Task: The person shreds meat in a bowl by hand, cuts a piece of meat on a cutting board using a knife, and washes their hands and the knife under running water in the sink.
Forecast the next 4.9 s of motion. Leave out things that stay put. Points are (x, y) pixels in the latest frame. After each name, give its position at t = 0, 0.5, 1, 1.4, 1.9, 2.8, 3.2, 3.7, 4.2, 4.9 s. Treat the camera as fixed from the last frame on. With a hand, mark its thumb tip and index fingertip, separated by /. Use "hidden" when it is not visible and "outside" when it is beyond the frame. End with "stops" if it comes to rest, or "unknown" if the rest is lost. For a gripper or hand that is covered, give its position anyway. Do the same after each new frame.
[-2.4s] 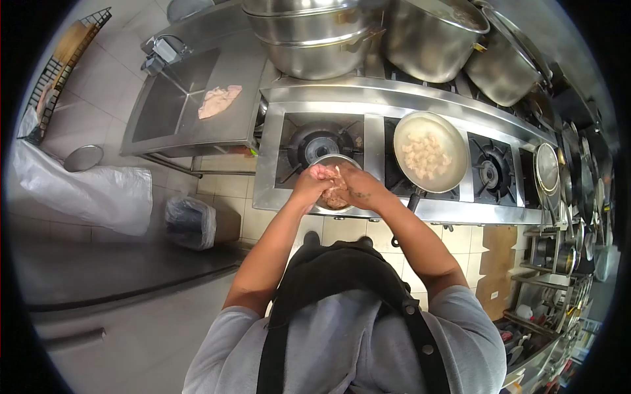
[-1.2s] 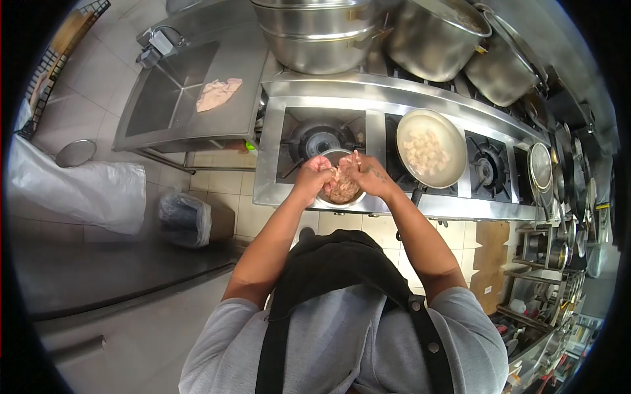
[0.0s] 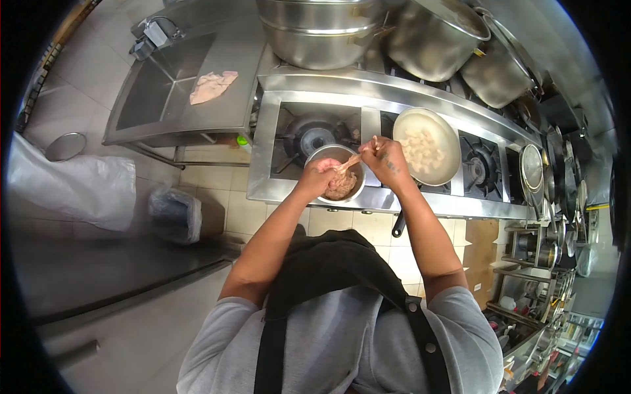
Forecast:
handful of raw pink meat: (343, 166) (338, 172) (340, 172) (337, 170) (333, 169) (327, 166) (342, 172) (322, 164) (330, 166) (332, 172)
left hand: (335, 170)/(340, 165) (337, 166)/(337, 167) (337, 176)/(338, 173) (333, 177)/(331, 175) (328, 176)/(327, 173) (319, 161)/(327, 159) (333, 176)/(332, 174) (319, 163)/(323, 166) (332, 149)/(343, 162) (324, 165)/(337, 160)
right hand: (366, 149)/(366, 148) (341, 171)/(346, 170) (346, 169)/(347, 174) (345, 166)/(345, 172) (336, 161)/(337, 167) (336, 169)/(329, 171) (351, 170)/(357, 174) (382, 156)/(377, 165) (350, 145)/(348, 141) (344, 180)/(341, 160)

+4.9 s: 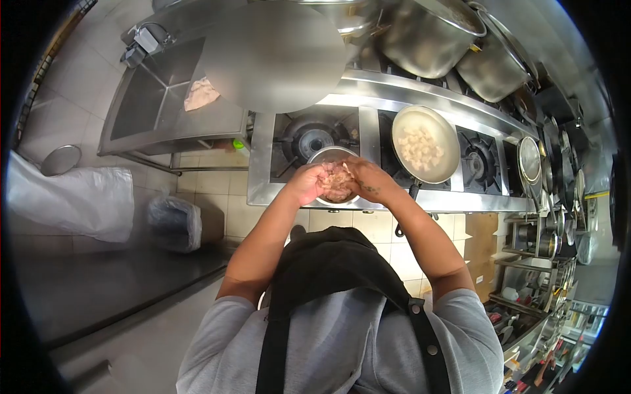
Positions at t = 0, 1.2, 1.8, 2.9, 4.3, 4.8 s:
handful of raw pink meat: (334, 176) (318, 182) (306, 185) (326, 179) (337, 174) (333, 176)
left hand: (326, 169)/(339, 164) (321, 167)/(321, 178) (304, 175)/(311, 172) (328, 174)/(332, 168) (336, 178)/(337, 173) (330, 174)/(331, 176)
right hand: (347, 183)/(343, 163) (414, 122)/(413, 129) (406, 120)/(410, 116) (323, 184)/(322, 174) (343, 172)/(346, 172) (348, 167)/(348, 163)

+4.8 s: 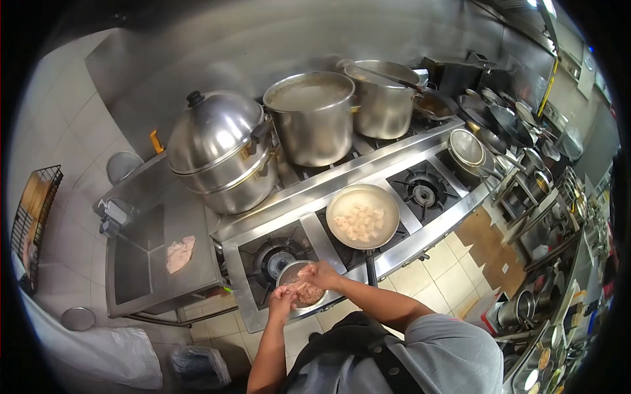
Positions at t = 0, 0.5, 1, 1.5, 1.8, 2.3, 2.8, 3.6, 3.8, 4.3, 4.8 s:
handful of raw pink meat: (295, 287) (298, 289) (294, 289) (287, 297) (289, 295) (288, 286) (296, 289) (289, 295) (285, 291) (299, 283) (304, 277)
left hand: (292, 286)/(293, 287) (297, 289)/(299, 296) (287, 287)/(293, 297) (283, 290)/(290, 293) (286, 289)/(292, 289) (273, 274)/(290, 274) (275, 279)/(294, 276) (292, 291)/(293, 291) (290, 287)/(288, 285) (294, 287)/(294, 288) (302, 275)/(304, 272)
right hand: (301, 275)/(301, 271) (307, 281)/(306, 277) (300, 268)/(301, 266) (358, 217)/(361, 217) (380, 219)/(378, 219) (306, 281)/(299, 270) (296, 284)/(294, 283) (345, 208)/(348, 208) (319, 223)/(321, 218) (307, 292)/(304, 280) (293, 278)/(298, 278)

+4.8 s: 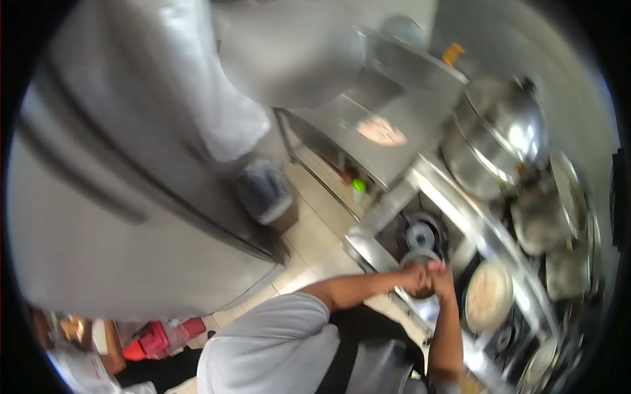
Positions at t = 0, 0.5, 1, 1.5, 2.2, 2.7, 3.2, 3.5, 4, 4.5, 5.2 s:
handful of raw pink meat: (429, 271) (433, 274) (430, 277) (478, 280) (418, 267) (408, 271) (429, 275) (426, 270) (452, 280) (484, 288) hidden
left hand: (427, 267)/(429, 266) (432, 269)/(432, 273) (429, 275)/(429, 274) (431, 269)/(423, 269) (423, 265)/(422, 265) (413, 266)/(411, 267) (424, 277)/(432, 266) (422, 267)/(425, 264) (428, 266)/(427, 263) (422, 266)/(422, 265) (419, 264)/(420, 260)
right hand: (431, 265)/(429, 268) (435, 276)/(436, 270) (427, 282)/(435, 270) (481, 276)/(476, 276) (420, 270)/(428, 260) (415, 269)/(421, 264) (437, 267)/(435, 265) (424, 277)/(433, 267) (454, 277)/(451, 275) (482, 284)/(487, 286) (422, 274)/(421, 272)

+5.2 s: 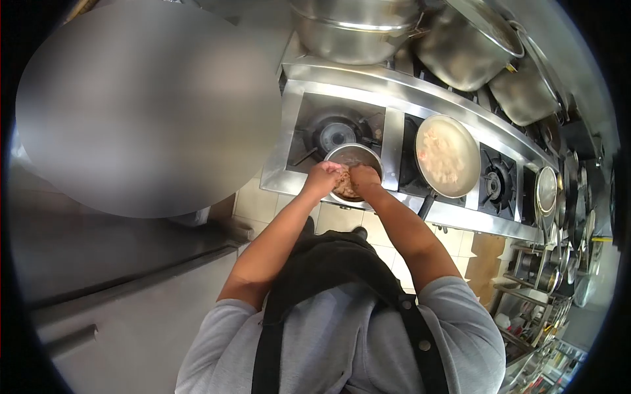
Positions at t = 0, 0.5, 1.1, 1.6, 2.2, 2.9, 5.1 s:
left hand: (341, 171)/(341, 165) (345, 171)/(345, 170) (256, 200)/(258, 197) (248, 244)/(250, 239) (222, 305)/(225, 297) (219, 327)/(221, 320) unknown
right hand: (356, 175)/(355, 172) (350, 179)/(354, 165) (338, 188)/(339, 180) (338, 193)/(340, 178) (324, 211)/(327, 196) (315, 219)/(319, 205) unknown

